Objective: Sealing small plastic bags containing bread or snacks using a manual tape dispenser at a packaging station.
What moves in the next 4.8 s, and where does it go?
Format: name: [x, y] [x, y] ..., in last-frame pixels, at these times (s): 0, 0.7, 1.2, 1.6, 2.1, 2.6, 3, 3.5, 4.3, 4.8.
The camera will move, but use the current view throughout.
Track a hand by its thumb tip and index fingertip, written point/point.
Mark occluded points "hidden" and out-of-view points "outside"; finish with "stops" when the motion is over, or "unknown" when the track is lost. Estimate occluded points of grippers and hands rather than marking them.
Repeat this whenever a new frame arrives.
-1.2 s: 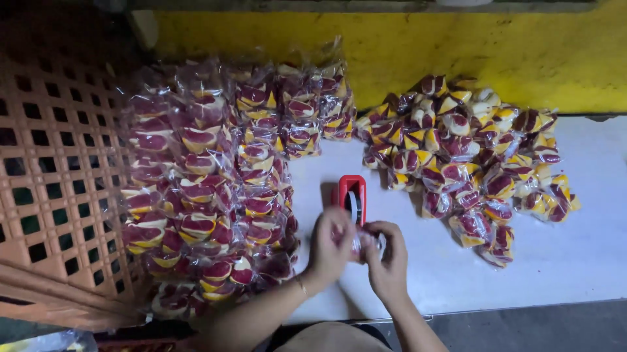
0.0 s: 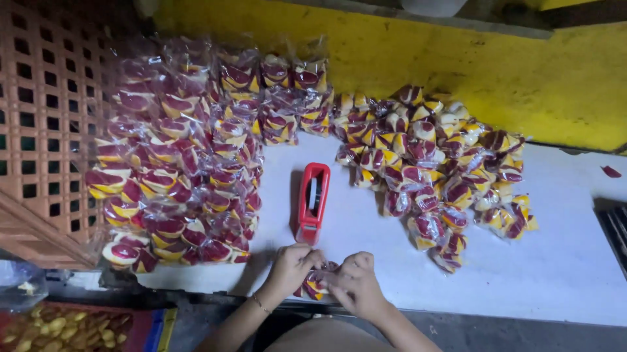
clear bag of purple-yellow bread: [315, 283] [327, 311] [323, 264] [318, 273] [320, 261] [386, 195] [480, 113] stops
clear bag of purple-yellow bread: [279, 125] [279, 125] [279, 125] [279, 125] [279, 125] [277, 120] [302, 138] [313, 267] [331, 310] [332, 310]
left hand: [319, 251]/[317, 265] [334, 302]/[337, 294] [327, 271]/[321, 271] [304, 255]/[297, 260] [294, 233]/[291, 228] [292, 119]/[281, 93] [294, 128]/[300, 121] [288, 252]/[303, 240] [329, 275]/[332, 288] [337, 283]/[326, 296]
right hand: [328, 282]/[319, 277] [337, 303]/[340, 292] [332, 269]/[331, 274] [306, 221]/[307, 221] [312, 240]/[311, 238] [356, 184]/[379, 170] [302, 149]/[342, 126] [326, 256]/[316, 256] [354, 315]/[335, 312] [345, 312]/[332, 307]

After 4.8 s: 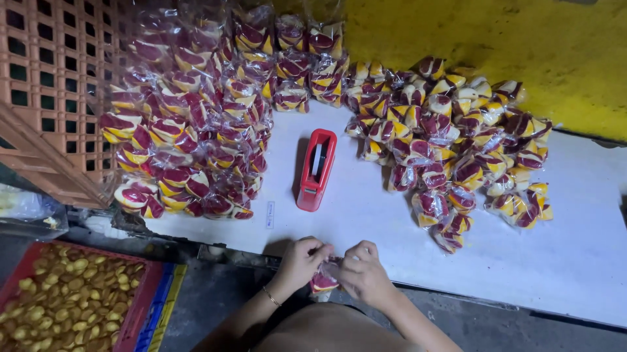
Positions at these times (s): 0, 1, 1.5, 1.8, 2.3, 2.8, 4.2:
clear bag of purple-yellow bread: [326, 276] [317, 226] [315, 240] [303, 235] [314, 203] [428, 88] [388, 83]
clear bag of purple-yellow bread: [325, 39] [325, 39] [325, 39] [325, 39] [325, 39] [329, 31] [333, 278]
left hand: [332, 247]/[320, 258] [323, 225]/[317, 208] [313, 225]/[306, 223] [297, 218]/[292, 209] [301, 179]/[303, 183] [332, 36]/outside [337, 272]/[340, 273]
right hand: [335, 272]/[323, 267] [326, 227]/[319, 222] [321, 222]/[327, 234] [308, 187]/[314, 193] [318, 183]/[321, 174] [389, 113]/[403, 106] [345, 253]/[342, 232]

